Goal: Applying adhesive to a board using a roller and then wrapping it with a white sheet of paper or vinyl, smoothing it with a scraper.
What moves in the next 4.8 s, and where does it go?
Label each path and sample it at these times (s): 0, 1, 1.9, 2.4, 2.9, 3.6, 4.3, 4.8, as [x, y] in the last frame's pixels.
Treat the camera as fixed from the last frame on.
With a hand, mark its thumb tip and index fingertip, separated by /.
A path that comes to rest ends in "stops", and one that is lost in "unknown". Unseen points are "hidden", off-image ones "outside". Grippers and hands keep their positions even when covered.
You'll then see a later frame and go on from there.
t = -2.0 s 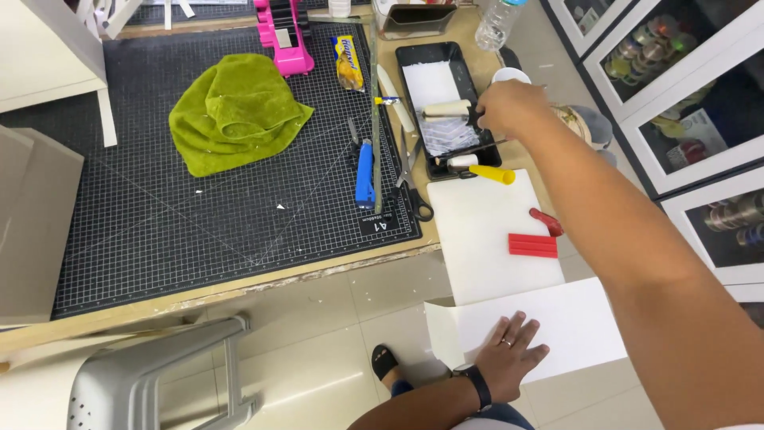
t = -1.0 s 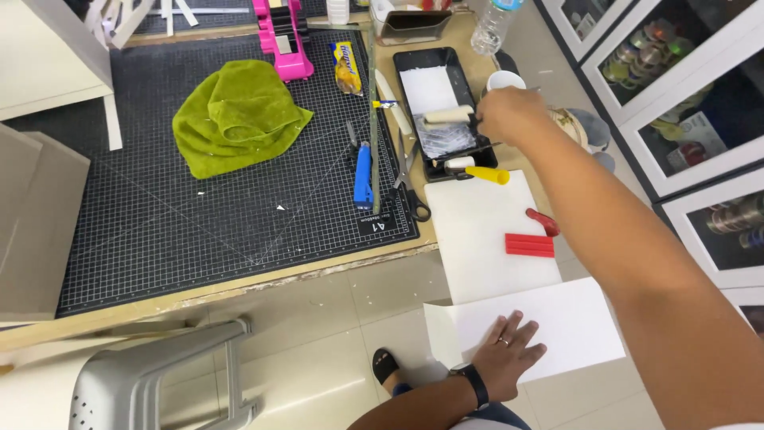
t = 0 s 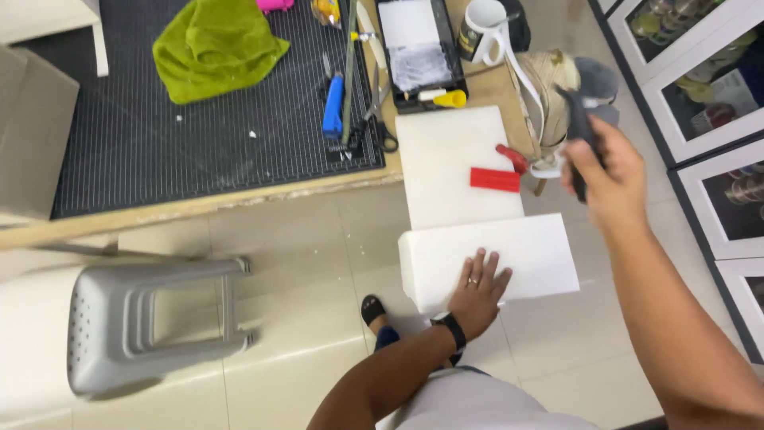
paint roller with black handle: [568, 93] [565, 298] [552, 288] [616, 292] [587, 275] [591, 246] [597, 274] [607, 267]
white wrapping sheet: [492, 260] [351, 280] [380, 284] [381, 281] stops
left hand: [498, 307]/[510, 269] [444, 342]/[411, 310] [447, 305]/[405, 283] [446, 304]/[405, 284] [443, 304]/[411, 281] [450, 301]/[408, 281] [445, 301]/[425, 292] [446, 301]/[430, 301]
right hand: [575, 145]/[583, 115] [670, 315]/[642, 294] [652, 293]/[614, 275] [729, 306]/[698, 285] [640, 340]/[634, 317] [677, 301]/[657, 277] [705, 280]/[670, 258] [720, 274]/[684, 252]

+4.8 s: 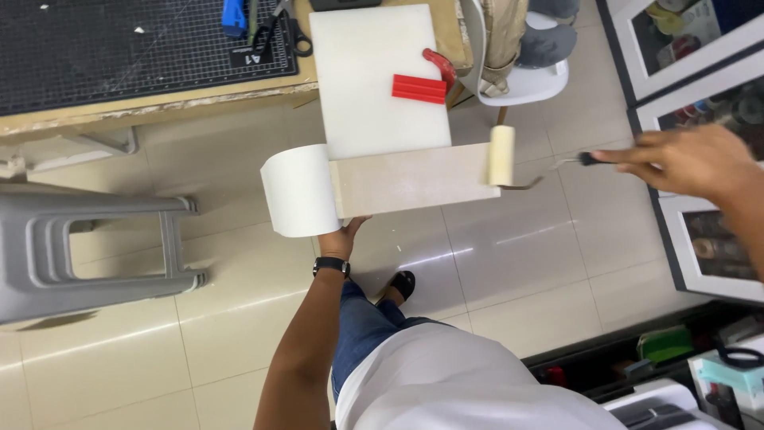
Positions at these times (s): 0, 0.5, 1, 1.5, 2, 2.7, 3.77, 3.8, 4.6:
paint roller with black handle: [523, 173] [367, 197] [370, 196] [503, 183] [504, 184] [543, 200] [377, 199] [367, 198] [338, 203]
left hand: [369, 216]/[354, 216] [364, 219]/[336, 197] [370, 215]/[338, 202] [370, 215]/[346, 211] [370, 215]/[338, 205] [370, 215]/[333, 200] [364, 230]/[344, 209] [363, 232]/[345, 211] [356, 239]/[345, 227]
right hand: [623, 173]/[595, 153] [448, 181]/[429, 180] [455, 177]/[429, 173] [600, 185]/[578, 166] [594, 192]/[577, 172] [639, 212]/[614, 188] [435, 273]/[427, 245] [421, 273]/[413, 244] [358, 280]/[367, 253]

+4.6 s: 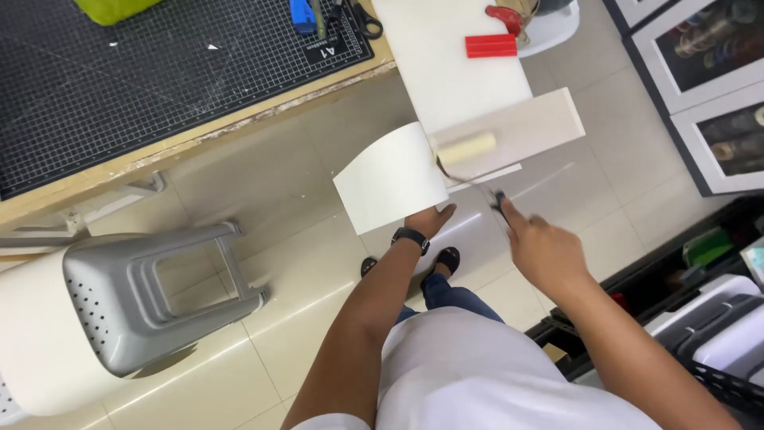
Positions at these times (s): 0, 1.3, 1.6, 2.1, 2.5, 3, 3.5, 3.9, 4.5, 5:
paint roller with black handle: [468, 167] [474, 177] [478, 185] [497, 189] [480, 181] [476, 177] [572, 123] [437, 176] [546, 124] [513, 169]
white wrapping sheet: [390, 179] [396, 178] [395, 177] [395, 176] [389, 176] [379, 185] [375, 185] stops
grey-beige board: [507, 135] [507, 134] [509, 133] [506, 137] [506, 134] [501, 142] [497, 138] [493, 144] [501, 139] [494, 142]
left hand: [456, 208]/[434, 201] [463, 193]/[443, 181] [464, 195]/[443, 181] [462, 192]/[439, 179] [455, 193]/[430, 181] [457, 189]/[417, 177] [467, 182]/[421, 178] [465, 180]/[421, 174] [463, 182]/[426, 167] [466, 183]/[436, 164]
right hand: [512, 232]/[507, 207] [522, 238]/[515, 216] [525, 245]/[517, 221] [569, 255]/[558, 218] [582, 182]/[556, 173] [598, 145]/[563, 140] [746, 112]/[688, 71] [557, 111]/[533, 115] [684, 83]/[649, 72] [655, 119]/[630, 118]

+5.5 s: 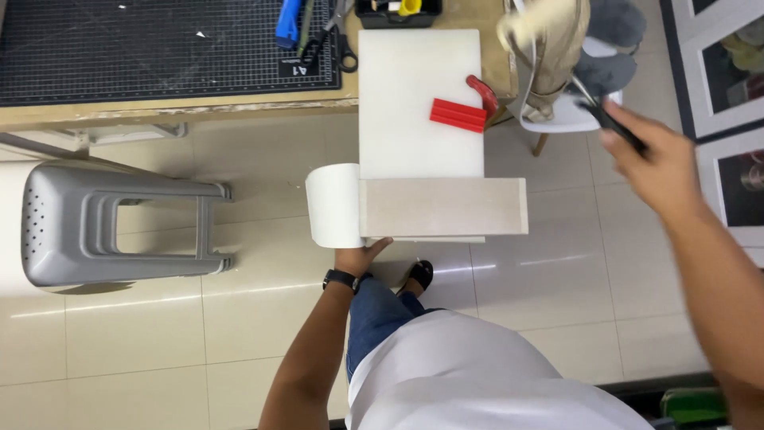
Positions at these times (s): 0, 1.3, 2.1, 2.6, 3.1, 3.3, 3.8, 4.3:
paint roller with black handle: [555, 54] [459, 22] stops
white wrapping sheet: [334, 205] [346, 221] [352, 220] [374, 239] [374, 239] [374, 239] [374, 239] [345, 212]
grey-beige board: [443, 207] [405, 207] [411, 210] [416, 201] stops
left hand: [390, 240]/[366, 211] [386, 246]/[365, 220] [383, 257]/[370, 233] [229, 291]/[217, 278] [205, 316]/[197, 311] [214, 281]/[211, 273] [277, 231]/[286, 233] [300, 239]/[316, 243]
right hand: [607, 136]/[613, 103] [368, 178]/[374, 152] [342, 93]/[352, 84] outside outside outside [228, 63]/[232, 38] [417, 168]/[423, 140]

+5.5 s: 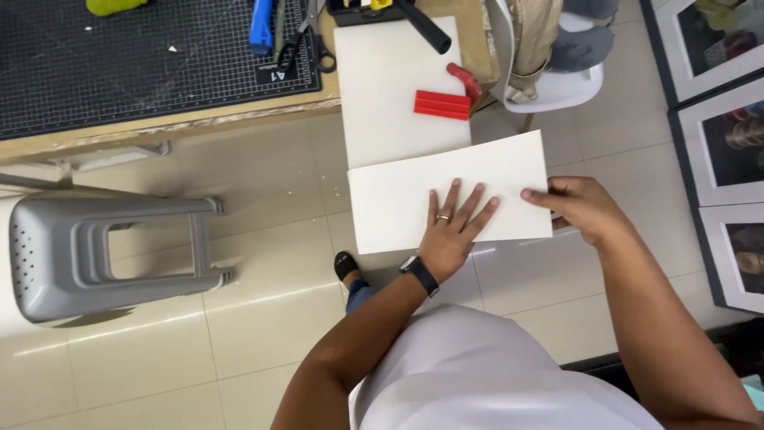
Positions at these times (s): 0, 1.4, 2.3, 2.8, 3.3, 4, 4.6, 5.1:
white wrapping sheet: [451, 195] [444, 194] [434, 197] [438, 198] [439, 201] [458, 198] [467, 201] [457, 200]
red plastic scraper: [442, 105] [442, 105] [442, 105] [442, 105] [438, 101] hidden hidden [369, 226]
left hand: [475, 231]/[498, 202] [353, 217]/[353, 212] [352, 217]/[348, 210] [355, 220]/[354, 211] [361, 219]/[354, 214] [354, 240]/[328, 209] [349, 239]/[341, 206] [360, 209]/[354, 210]
right hand: [523, 195]/[528, 195] [519, 196]/[532, 200] [517, 204]/[529, 202] [542, 147]/[536, 162] [437, 111]/[443, 93] [346, 215]/[351, 214] [345, 201]/[344, 199] [372, 230]/[368, 221]

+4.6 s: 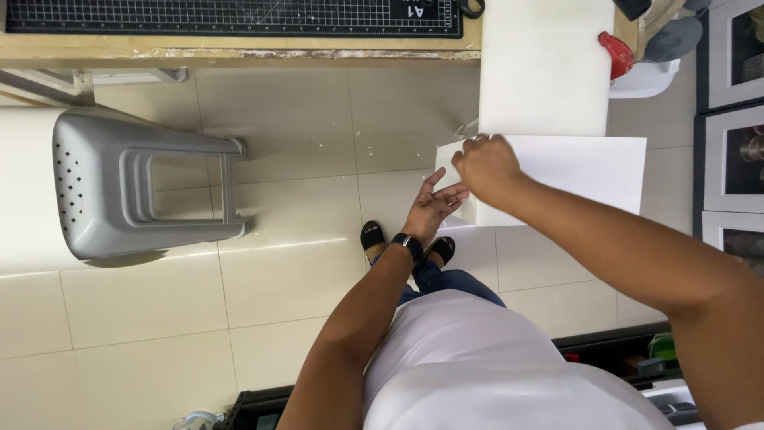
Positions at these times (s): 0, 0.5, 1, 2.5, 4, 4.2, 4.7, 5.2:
white wrapping sheet: [559, 179] [561, 176] [570, 174] [567, 168] [569, 163] [569, 165] [563, 165] [569, 164]
red plastic scraper: hidden [507, 195] [487, 183] [568, 176] [558, 173] [548, 180] [624, 189] [608, 185]
left hand: [452, 206]/[444, 169] [484, 176]/[471, 176] [495, 154]/[475, 148] [484, 178]/[469, 174] [475, 171]/[472, 160] stops
right hand: [467, 165]/[466, 162] [509, 200]/[508, 191] [491, 189]/[485, 182] [565, 189]/[575, 181] [549, 195]/[553, 187] [547, 205]/[550, 193] [614, 204]/[625, 192] [595, 199]/[612, 185]

